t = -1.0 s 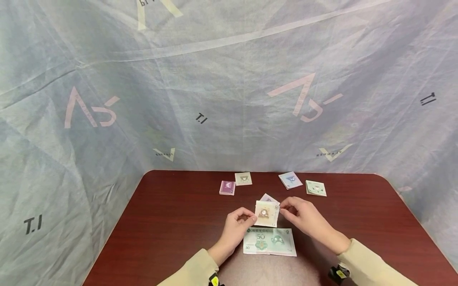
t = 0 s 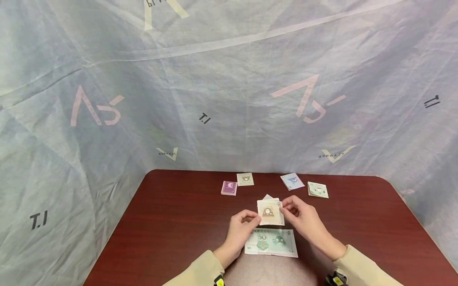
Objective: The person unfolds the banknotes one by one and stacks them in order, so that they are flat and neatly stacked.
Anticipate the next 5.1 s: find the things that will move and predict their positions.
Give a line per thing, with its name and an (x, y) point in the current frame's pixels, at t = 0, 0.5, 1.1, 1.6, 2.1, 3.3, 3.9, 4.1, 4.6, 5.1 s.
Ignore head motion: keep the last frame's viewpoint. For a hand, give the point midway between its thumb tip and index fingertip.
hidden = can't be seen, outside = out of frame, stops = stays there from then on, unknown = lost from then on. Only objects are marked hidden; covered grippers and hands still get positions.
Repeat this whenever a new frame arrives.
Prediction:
brown 20 banknote: (270, 212) (277, 213) (279, 214) (271, 218) (271, 225) (272, 239) stops
left hand: (262, 219) (256, 214) (260, 214) (247, 215) (248, 222) (250, 236) stops
right hand: (282, 209) (288, 208) (294, 209) (296, 213) (294, 222) (292, 238) stops

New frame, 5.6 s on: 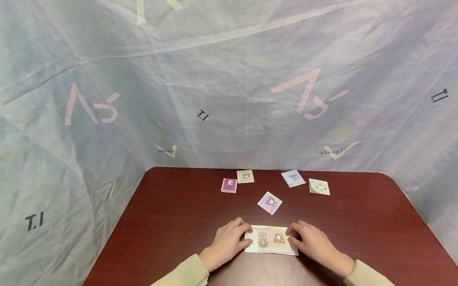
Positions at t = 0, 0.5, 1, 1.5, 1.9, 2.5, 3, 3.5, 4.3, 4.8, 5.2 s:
blue 10 banknote: (293, 178) (293, 178) (293, 178) (292, 179) (292, 179) (291, 180) (287, 181) (287, 179) (285, 185) (283, 201) (281, 220)
right hand: (290, 237) (301, 198) (304, 180) (302, 184) (302, 184) (303, 182) (295, 186) (296, 182) (296, 183) (291, 192) (285, 207)

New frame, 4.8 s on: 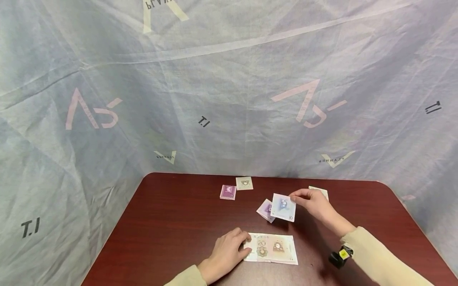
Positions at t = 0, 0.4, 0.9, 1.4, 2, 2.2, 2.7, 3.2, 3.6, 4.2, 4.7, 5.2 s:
blue 10 banknote: (283, 207) (281, 227) (274, 240) (277, 241) (267, 224) (265, 220) (264, 219) (264, 216) (266, 217) (270, 218) (274, 222) (273, 227)
left hand: (250, 246) (253, 237) (264, 232) (266, 237) (255, 227) (255, 226) (255, 225) (255, 223) (257, 225) (261, 226) (258, 220) (257, 222)
right hand: (291, 199) (284, 214) (274, 227) (274, 228) (281, 209) (281, 211) (277, 216) (276, 218) (277, 218) (281, 218) (285, 221) (285, 226)

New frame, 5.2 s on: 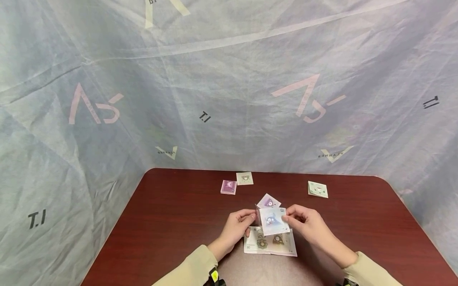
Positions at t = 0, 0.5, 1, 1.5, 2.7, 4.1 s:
blue 10 banknote: (273, 221) (271, 220) (271, 229) (272, 236) (271, 239) (270, 242)
left hand: (258, 216) (250, 221) (249, 224) (250, 235) (250, 239) (251, 241)
right hand: (285, 220) (294, 219) (292, 231) (290, 238) (290, 242) (278, 205)

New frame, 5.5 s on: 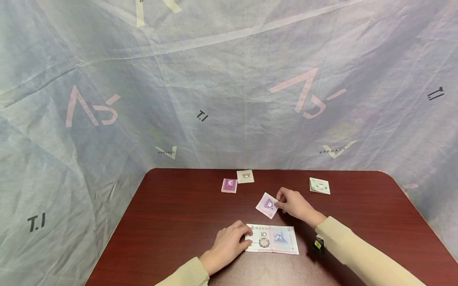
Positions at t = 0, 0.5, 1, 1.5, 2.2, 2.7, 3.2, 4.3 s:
purple 5 banknote: (268, 205) (275, 208) (281, 217) (278, 229) (278, 234) (268, 215) (265, 209) (264, 206)
left hand: (252, 240) (252, 240) (251, 235) (261, 226) (265, 230) (258, 221) (256, 216) (257, 216)
right hand: (278, 203) (283, 201) (286, 207) (278, 216) (274, 220) (278, 204) (278, 206) (274, 208)

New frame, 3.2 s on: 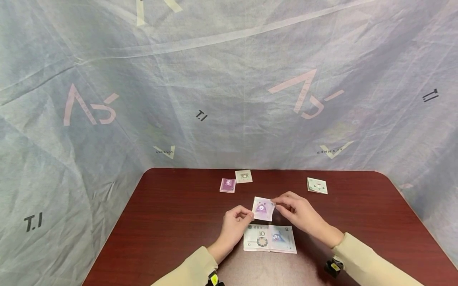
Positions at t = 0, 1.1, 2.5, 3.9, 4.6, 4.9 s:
purple 5 banknote: (263, 209) (263, 206) (265, 212) (270, 225) (270, 235) (270, 236)
left hand: (254, 216) (256, 216) (249, 212) (250, 226) (251, 233) (250, 236)
right hand: (276, 206) (273, 207) (283, 213) (292, 226) (288, 235) (288, 237)

